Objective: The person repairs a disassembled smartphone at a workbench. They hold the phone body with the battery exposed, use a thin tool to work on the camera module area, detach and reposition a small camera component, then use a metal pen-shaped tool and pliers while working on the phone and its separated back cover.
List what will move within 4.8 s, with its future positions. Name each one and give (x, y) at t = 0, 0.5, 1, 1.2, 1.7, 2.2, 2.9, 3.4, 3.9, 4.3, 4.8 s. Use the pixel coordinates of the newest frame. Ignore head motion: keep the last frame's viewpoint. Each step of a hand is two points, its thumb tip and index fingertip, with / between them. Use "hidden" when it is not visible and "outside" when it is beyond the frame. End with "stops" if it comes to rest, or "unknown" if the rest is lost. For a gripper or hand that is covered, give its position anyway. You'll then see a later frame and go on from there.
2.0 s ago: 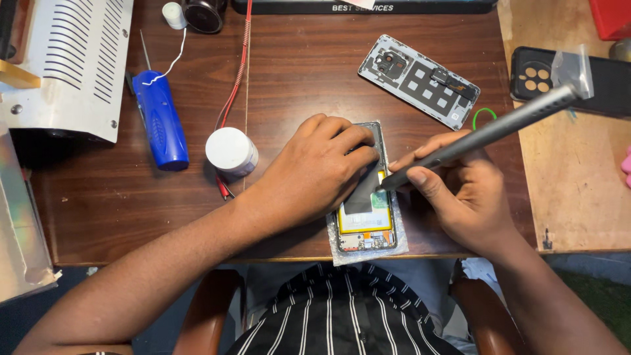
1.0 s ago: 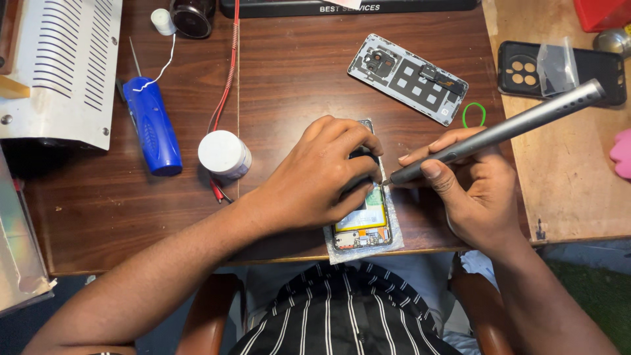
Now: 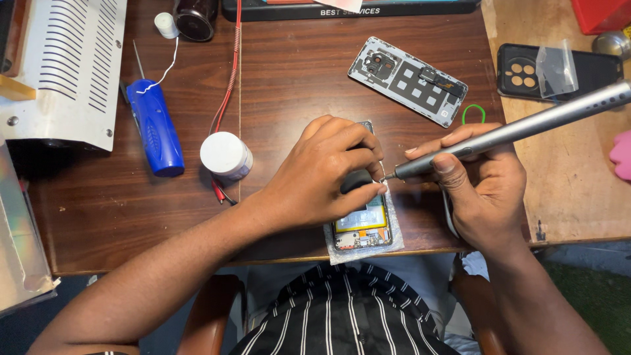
silver pen-shaped electric screwdriver: (508, 132) (513, 134) (527, 103) (515, 50) (473, 39) (487, 39) (488, 40) (486, 103) (472, 98) (462, 94) (430, 83)
left hand: (378, 192)/(370, 177) (374, 188)/(367, 172) (373, 180)/(356, 148) (373, 184)/(357, 150) (372, 182)/(361, 142) (369, 183)/(361, 147) (369, 187)/(359, 153) stops
right hand: (442, 158)/(452, 138) (438, 161)/(451, 141) (451, 127)/(466, 108) (431, 92)/(445, 73) (408, 88)/(416, 72) (416, 91)/(424, 73) (414, 90)/(424, 73) (416, 141)/(427, 123) (407, 132)/(416, 113) (401, 129)/(410, 112) (385, 130)/(394, 107)

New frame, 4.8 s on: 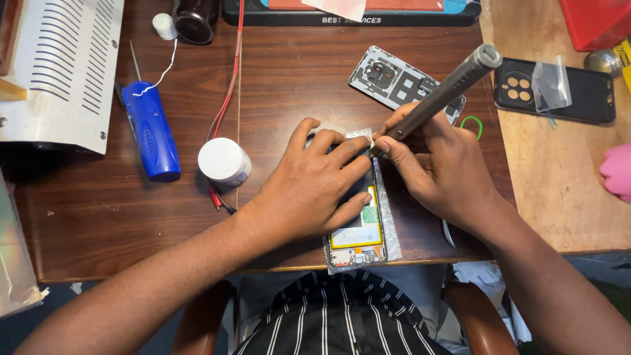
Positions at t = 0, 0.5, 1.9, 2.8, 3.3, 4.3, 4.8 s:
silver pen-shaped electric screwdriver: (435, 102) (530, 83) (498, 142) stops
open smartphone body with exposed battery: (352, 202) (353, 203) (357, 201) (360, 233) (362, 245) (363, 251) (369, 252)
left hand: (368, 199)/(357, 166) (365, 198)/(355, 164) (357, 230)/(315, 172) (354, 189)/(365, 180) (363, 205)/(369, 194) (365, 206)/(372, 201) (355, 202)/(376, 193)
right hand: (385, 141)/(394, 119) (484, 121)/(504, 103) (376, 154)/(370, 136) (406, 205)/(409, 171) (415, 208)/(399, 196) (401, 211)/(396, 208) (407, 205)/(397, 191)

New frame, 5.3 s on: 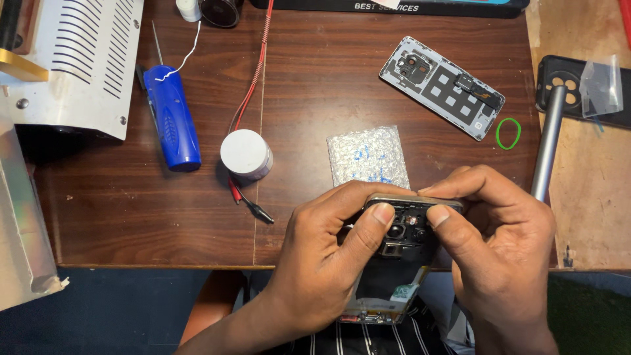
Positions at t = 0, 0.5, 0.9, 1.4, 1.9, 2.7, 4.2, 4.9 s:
open smartphone body with exposed battery: (394, 261) (400, 264) (396, 259) (404, 273) (405, 280) (418, 257) (420, 285) (409, 272)
left hand: (387, 210)/(409, 200) (392, 221)/(417, 208) (393, 231)/(410, 210) (412, 251)/(433, 218) (417, 251)/(433, 216) (411, 240)/(423, 214) (416, 281)/(439, 243) (402, 263)/(422, 244)
right hand: (435, 213)/(432, 199) (448, 206)/(441, 197) (408, 216)/(403, 196) (440, 217)/(429, 205) (448, 228)/(431, 199) (431, 232)/(429, 218) (460, 240)/(435, 219) (437, 245)/(431, 221)

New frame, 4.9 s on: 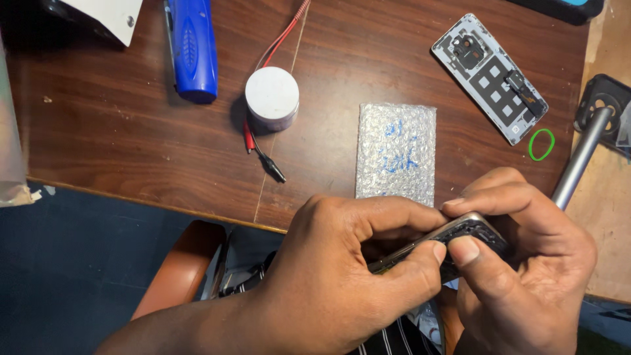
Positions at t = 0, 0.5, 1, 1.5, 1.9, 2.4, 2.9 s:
silver pen-shaped electric screwdriver: (578, 168) (578, 168) (578, 168) (578, 168) (576, 183) (546, 155) (531, 152)
open smartphone body with exposed battery: (429, 266) (425, 263) (415, 213) (387, 190) (384, 197) (385, 192) (386, 191)
left hand: (437, 256)/(455, 240) (437, 247)/(453, 228) (412, 172)/(428, 151) (386, 143)/(381, 103) (363, 136)/(360, 114) (379, 218)/(359, 119) (386, 209)/(375, 110)
right hand: (462, 244)/(457, 219) (463, 240)/(462, 222) (488, 165)/(485, 121) (539, 198)/(556, 187) (560, 177)/(582, 173) (566, 162)/(569, 139) (513, 155)/(541, 150)

